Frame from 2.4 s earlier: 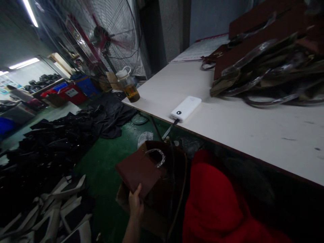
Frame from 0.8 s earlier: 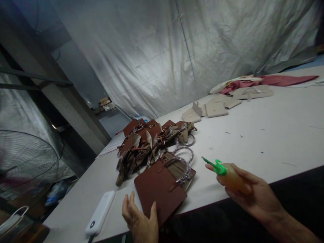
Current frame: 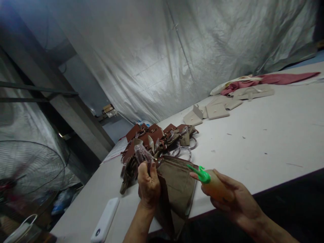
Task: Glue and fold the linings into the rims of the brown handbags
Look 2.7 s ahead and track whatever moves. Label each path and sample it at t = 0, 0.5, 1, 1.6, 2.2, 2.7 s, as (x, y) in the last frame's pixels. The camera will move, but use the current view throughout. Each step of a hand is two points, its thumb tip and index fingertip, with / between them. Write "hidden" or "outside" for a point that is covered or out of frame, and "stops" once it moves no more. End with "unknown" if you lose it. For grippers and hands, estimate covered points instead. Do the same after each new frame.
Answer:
brown handbag with olive lining: (171, 192) (166, 189) (168, 186) (164, 201) (156, 202) (156, 211)
glue bottle with green nozzle: (215, 187) (218, 205) (223, 224) (195, 164) (165, 156) (158, 156)
left hand: (152, 166)/(152, 171) (139, 169)/(143, 173) (138, 173)/(138, 178) (140, 215)/(148, 217) (144, 161)/(135, 153) (154, 205)/(157, 187)
right hand: (211, 174)/(207, 176) (212, 190)/(205, 193) (215, 204)/(204, 207) (190, 152)/(178, 153) (163, 142)/(150, 149) (156, 144)/(145, 150)

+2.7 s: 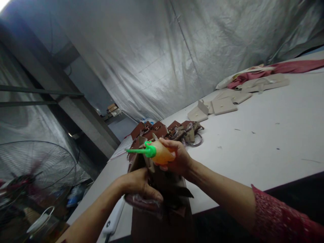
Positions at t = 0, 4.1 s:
brown handbag with olive lining: (161, 206) (157, 214)
glue bottle with green nozzle: (162, 153) (222, 166)
left hand: (160, 201)/(162, 183) (164, 178)/(166, 178)
right hand: (160, 141)/(149, 147) (216, 156)/(213, 159)

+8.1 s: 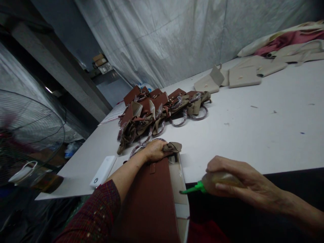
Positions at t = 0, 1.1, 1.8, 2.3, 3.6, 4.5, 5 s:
brown handbag with olive lining: hidden (154, 206) (156, 196) (178, 148) (180, 158) (177, 163) (178, 164)
glue bottle with green nozzle: (220, 184) (231, 204) (255, 202) (308, 184) (243, 164) (244, 168) (245, 176)
right hand: (219, 187)/(213, 182) (222, 197)/(221, 197) (249, 195)/(237, 190) (306, 171)/(287, 164) (236, 159)/(232, 154) (239, 165)/(234, 161) (241, 172)/(235, 166)

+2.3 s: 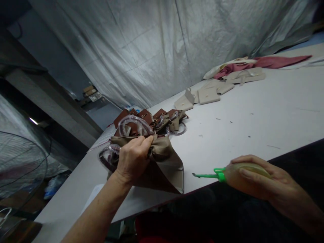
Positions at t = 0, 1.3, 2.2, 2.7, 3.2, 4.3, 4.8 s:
brown handbag with olive lining: (154, 165) (158, 174) (155, 179) (155, 179) (155, 179) (153, 184) hidden
glue bottle with green nozzle: (245, 178) (208, 170) (208, 173) (208, 180) (209, 176) (213, 185) (212, 185)
left hand: (148, 146)/(152, 137) (159, 160)/(162, 161) (158, 171)/(163, 169) (159, 173)/(164, 173) (158, 175)/(163, 174) (156, 193)/(161, 179) unknown
right hand: (240, 168)/(233, 165) (201, 166)/(201, 163) (203, 171)/(202, 169) (205, 177)/(202, 173) (204, 176)/(202, 171) (205, 179)/(205, 178) (206, 181)/(204, 178)

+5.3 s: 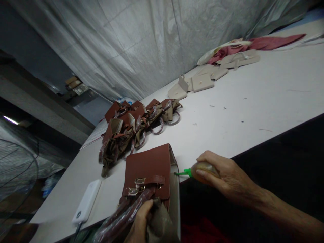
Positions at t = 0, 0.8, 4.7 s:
brown handbag with olive lining: hidden (148, 191) (155, 176)
glue bottle with green nozzle: (205, 173) (210, 190) (187, 148)
right hand: (200, 173)/(200, 171) (207, 193)/(206, 191) (181, 131)/(177, 141)

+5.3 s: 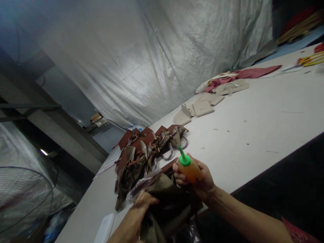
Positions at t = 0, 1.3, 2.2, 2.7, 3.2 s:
brown handbag with olive lining: (167, 201) (160, 206) (158, 200) (163, 192) (159, 179)
glue bottle with green nozzle: (190, 169) (169, 188) (170, 177) (167, 180) (206, 174)
left hand: (151, 224)/(157, 206) (145, 206)/(145, 196) unknown
right hand: (187, 155)/(180, 165) (168, 172)/(164, 180) (169, 165)/(163, 167) (167, 166)/(163, 170) (202, 159)/(194, 160)

